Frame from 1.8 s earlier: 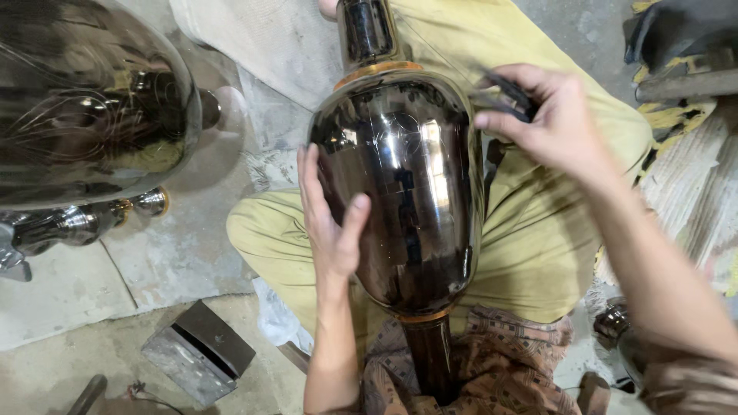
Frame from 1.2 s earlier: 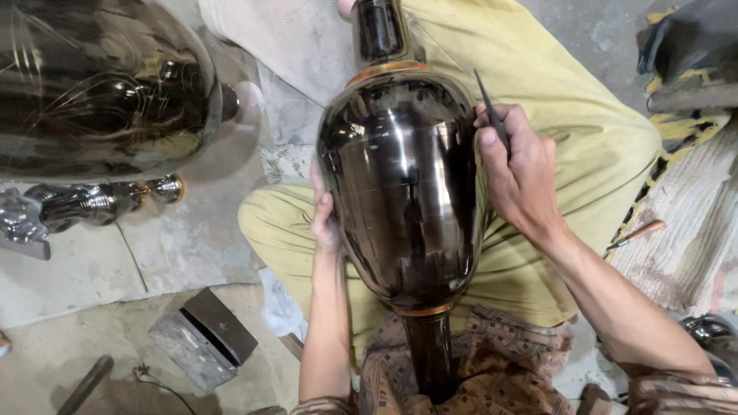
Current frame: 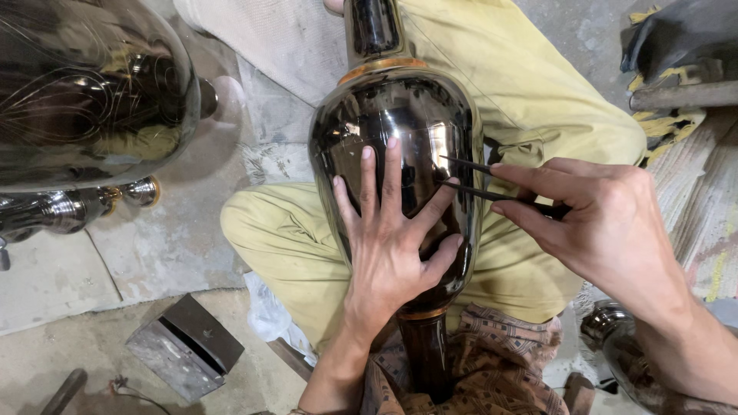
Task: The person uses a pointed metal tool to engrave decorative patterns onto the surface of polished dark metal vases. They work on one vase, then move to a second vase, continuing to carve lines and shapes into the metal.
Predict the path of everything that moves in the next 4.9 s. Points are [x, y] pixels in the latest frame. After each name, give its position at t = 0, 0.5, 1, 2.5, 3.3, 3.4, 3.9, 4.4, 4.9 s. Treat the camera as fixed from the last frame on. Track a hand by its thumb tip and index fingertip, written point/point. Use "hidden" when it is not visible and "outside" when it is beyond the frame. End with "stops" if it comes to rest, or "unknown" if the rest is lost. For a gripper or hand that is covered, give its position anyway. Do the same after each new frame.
black pointed metal divider tool: [505, 191] [504, 191] [501, 189] [481, 161] hidden hidden hidden hidden [463, 141]
left hand: [457, 237]/[455, 189] [457, 237]/[456, 190] [457, 237]/[455, 188] [455, 235]/[451, 181] [429, 219]/[389, 202] [428, 218]/[385, 200] [425, 219]/[380, 199] [424, 221]/[381, 197] [420, 227]/[378, 171]
right hand: [503, 210]/[500, 167] [503, 209]/[500, 171] [504, 207]/[499, 169] [495, 177]/[481, 149] [457, 168]/[470, 169] [454, 173]/[463, 172] [440, 180]/[441, 168] [435, 173]/[444, 167] [479, 136]/[503, 142]

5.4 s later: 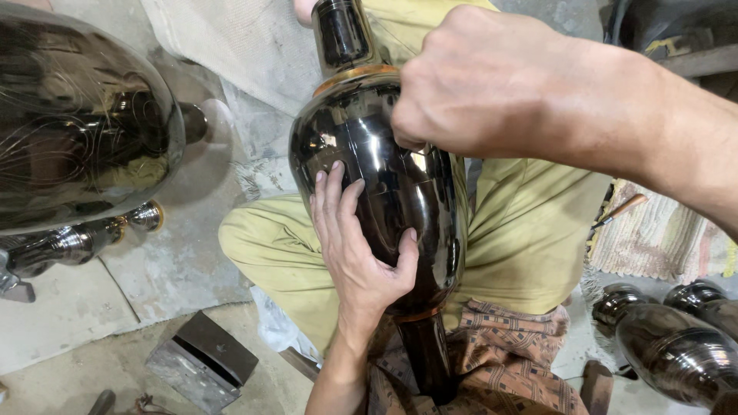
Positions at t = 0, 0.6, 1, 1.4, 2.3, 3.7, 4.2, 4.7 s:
black pointed metal divider tool: [422, 149] [445, 143] [458, 140] [473, 136] [467, 110] [496, 174] [487, 180] [485, 181]
left hand: [407, 230]/[356, 179] [405, 230]/[354, 179] [405, 229]/[352, 179] [402, 230]/[341, 180] [302, 207]/[323, 181] [437, 234]/[436, 190] [436, 234]/[433, 195] [437, 234]/[434, 197]
right hand: [430, 118]/[452, 113] [436, 119]/[453, 117] [437, 120]/[446, 116] [499, 155]/[474, 112] [460, 123]/[450, 124] [505, 180]/[501, 158] [488, 199]/[483, 162] [487, 198]/[482, 163]

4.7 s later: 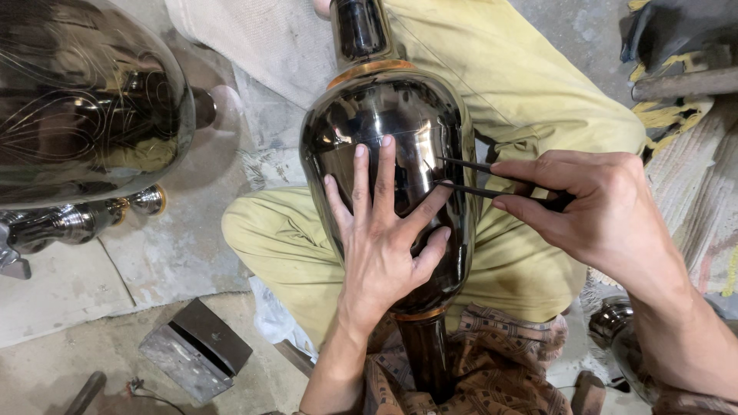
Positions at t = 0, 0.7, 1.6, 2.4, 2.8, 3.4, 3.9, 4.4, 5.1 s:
black pointed metal divider tool: [503, 184] [501, 181] [482, 162] [443, 155] [419, 139] [424, 147] [427, 153] [460, 140] [452, 141]
left hand: [447, 234]/[448, 197] [445, 232]/[447, 191] [443, 231]/[444, 186] [421, 222]/[406, 191] [419, 215]/[373, 182] [417, 216]/[370, 181] [415, 219]/[370, 180] [415, 223]/[373, 165] [412, 225]/[373, 165]
right hand: [503, 202]/[501, 167] [501, 195]/[496, 168] [491, 174]/[476, 146] [461, 153]/[501, 157] [462, 150]/[479, 144] [455, 159]/[461, 150] [453, 155]/[498, 164] [495, 126]/[469, 128] [475, 112]/[485, 122]

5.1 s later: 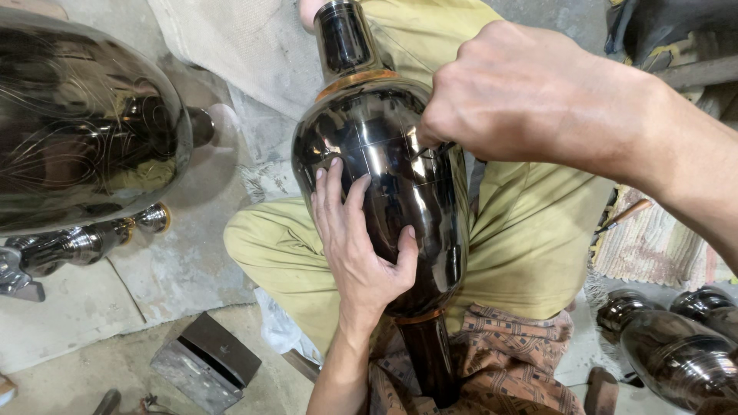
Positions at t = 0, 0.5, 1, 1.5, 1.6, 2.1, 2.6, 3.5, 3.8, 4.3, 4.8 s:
black pointed metal divider tool: [436, 145] [427, 153] [463, 143] [471, 100] [467, 107] [479, 134] [491, 190] [485, 187] stops
left hand: [407, 230]/[363, 175] [405, 229]/[360, 172] [400, 226]/[344, 176] [314, 201]/[285, 159] [302, 208]/[287, 165] [309, 204]/[326, 182] [439, 240]/[430, 204] [440, 243]/[435, 203] stops
right hand: [456, 115]/[466, 124] [458, 127]/[464, 132] [485, 152]/[461, 126] [461, 106]/[458, 115] [459, 112]/[458, 116] [479, 144]/[458, 131] [489, 214]/[500, 164] [492, 209]/[486, 169] stops

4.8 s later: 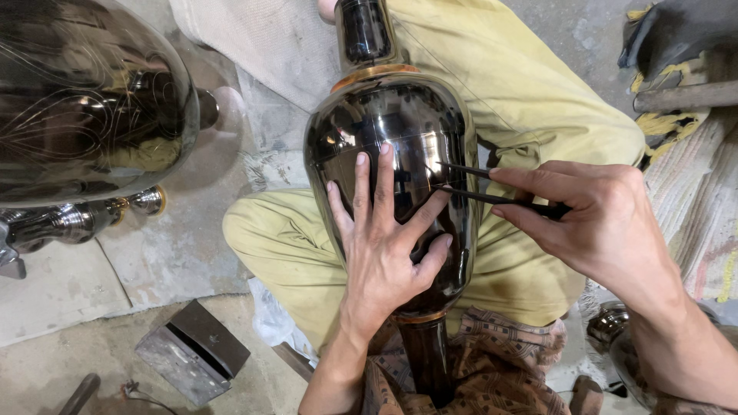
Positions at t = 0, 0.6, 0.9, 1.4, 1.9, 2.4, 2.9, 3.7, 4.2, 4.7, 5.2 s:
black pointed metal divider tool: [500, 189] [501, 190] [501, 189] [494, 179] [484, 168] [481, 165] [462, 158] hidden hidden [430, 157] [456, 142]
left hand: [447, 241]/[446, 199] [448, 240]/[446, 198] [448, 241]/[446, 198] [446, 241]/[446, 192] [446, 239]/[443, 191] [446, 239]/[443, 190] [444, 234]/[426, 184] [430, 220]/[361, 180] [426, 223]/[365, 179] [424, 224]/[366, 175] [424, 224]/[372, 171]
right hand: [503, 212]/[501, 174] [501, 211]/[499, 174] [502, 209]/[499, 174] [497, 198]/[492, 165] [495, 185]/[481, 153] [497, 176]/[477, 144] [480, 159]/[499, 161] [458, 170]/[467, 169] [448, 173]/[457, 171] [460, 146]/[509, 153] [484, 111]/[499, 120]

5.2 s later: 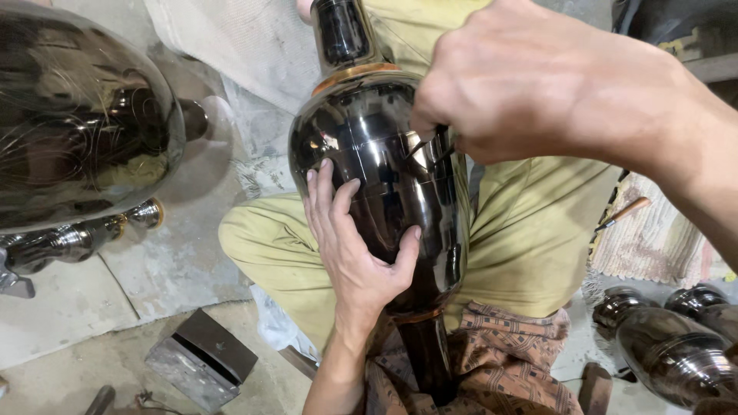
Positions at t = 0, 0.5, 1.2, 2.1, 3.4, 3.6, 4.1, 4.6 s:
black pointed metal divider tool: [434, 144] [421, 145] hidden [521, 199] [477, 292] [473, 285] [465, 278] [446, 273]
left hand: [412, 227]/[353, 179] [410, 227]/[352, 179] [407, 228]/[349, 179] [408, 226]/[339, 166] [333, 39]/[297, 25] [336, 42]/[307, 32] [342, 59]/[287, 13] [353, 41]/outside
right hand: [459, 110]/[475, 118] [440, 110]/[466, 116] [447, 122]/[474, 122] [508, 225]/[511, 200] [439, 324]/[466, 304] [434, 318]/[459, 295] [424, 316]/[455, 293] [404, 306]/[436, 283]

